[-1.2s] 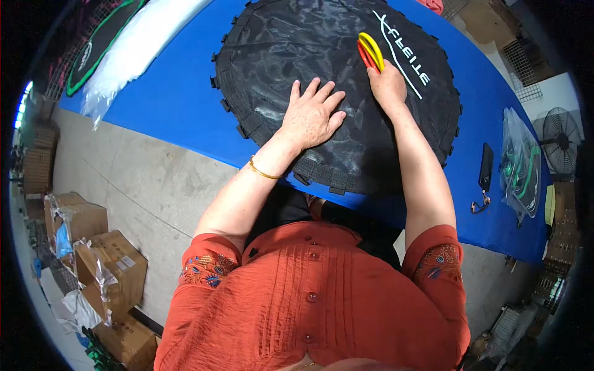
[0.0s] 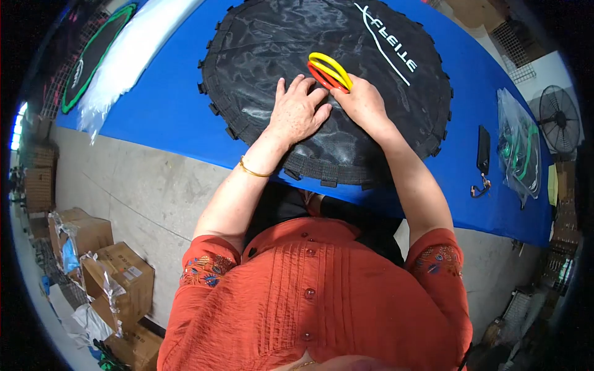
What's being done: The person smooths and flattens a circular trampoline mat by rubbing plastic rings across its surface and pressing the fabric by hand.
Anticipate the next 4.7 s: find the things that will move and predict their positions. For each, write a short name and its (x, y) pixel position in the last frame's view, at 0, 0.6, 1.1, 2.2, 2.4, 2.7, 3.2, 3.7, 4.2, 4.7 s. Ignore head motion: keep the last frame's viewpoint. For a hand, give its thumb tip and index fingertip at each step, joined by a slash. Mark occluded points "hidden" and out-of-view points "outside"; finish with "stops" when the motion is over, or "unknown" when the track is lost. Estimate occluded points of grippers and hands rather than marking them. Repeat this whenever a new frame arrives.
scissors with yellow and red ring handles: (332, 75) (340, 85) (343, 89) (334, 104) (329, 101) (347, 94) (408, 85) (415, 93) stops
left hand: (326, 109)/(324, 91) (326, 108)/(322, 89) (326, 107)/(321, 90) (299, 96)/(309, 82) (300, 95)/(307, 79) (305, 95)/(309, 86) (305, 95)/(309, 86) (314, 96)/(316, 87) (423, 345)/(418, 288) (412, 366)/(423, 296)
right hand: (334, 88)/(339, 83) (340, 99)/(345, 93) (343, 104)/(350, 99) (336, 120)/(344, 116) (334, 117)/(343, 112) (351, 107)/(360, 105) (406, 97)/(415, 96) (421, 105)/(429, 104) (420, 104)/(428, 101) (420, 106)/(428, 100)

